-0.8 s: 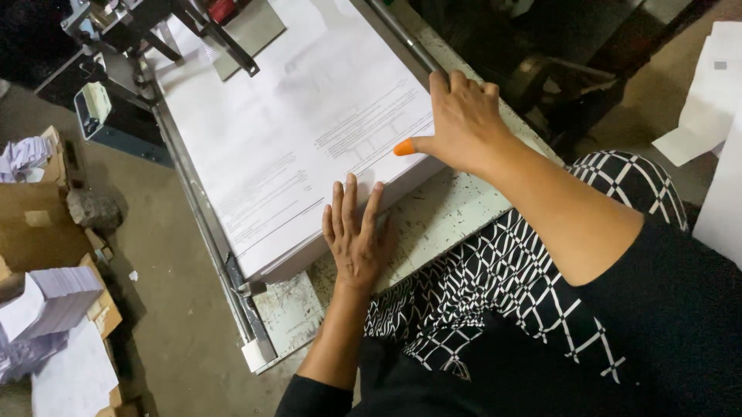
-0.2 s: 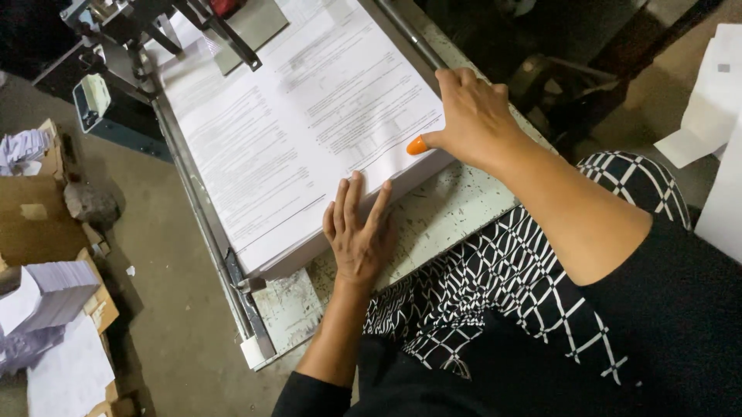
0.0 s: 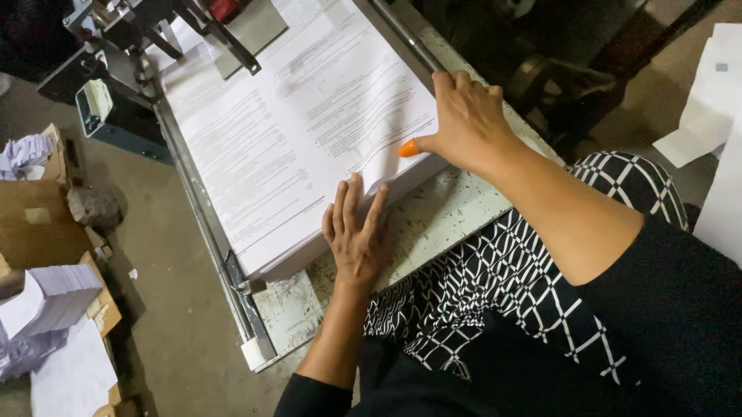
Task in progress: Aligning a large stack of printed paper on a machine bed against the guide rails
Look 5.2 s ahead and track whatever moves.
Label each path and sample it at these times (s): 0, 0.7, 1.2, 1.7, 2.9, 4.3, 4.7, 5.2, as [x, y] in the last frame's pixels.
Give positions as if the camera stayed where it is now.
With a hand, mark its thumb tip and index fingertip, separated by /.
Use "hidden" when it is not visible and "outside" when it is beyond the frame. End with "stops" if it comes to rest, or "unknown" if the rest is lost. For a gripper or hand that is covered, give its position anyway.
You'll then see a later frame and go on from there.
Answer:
right hand: [400, 154]/[439, 82] [411, 151]/[439, 71] [405, 152]/[438, 74] [410, 151]/[439, 72] [407, 152]/[438, 75] [416, 151]/[439, 72] stops

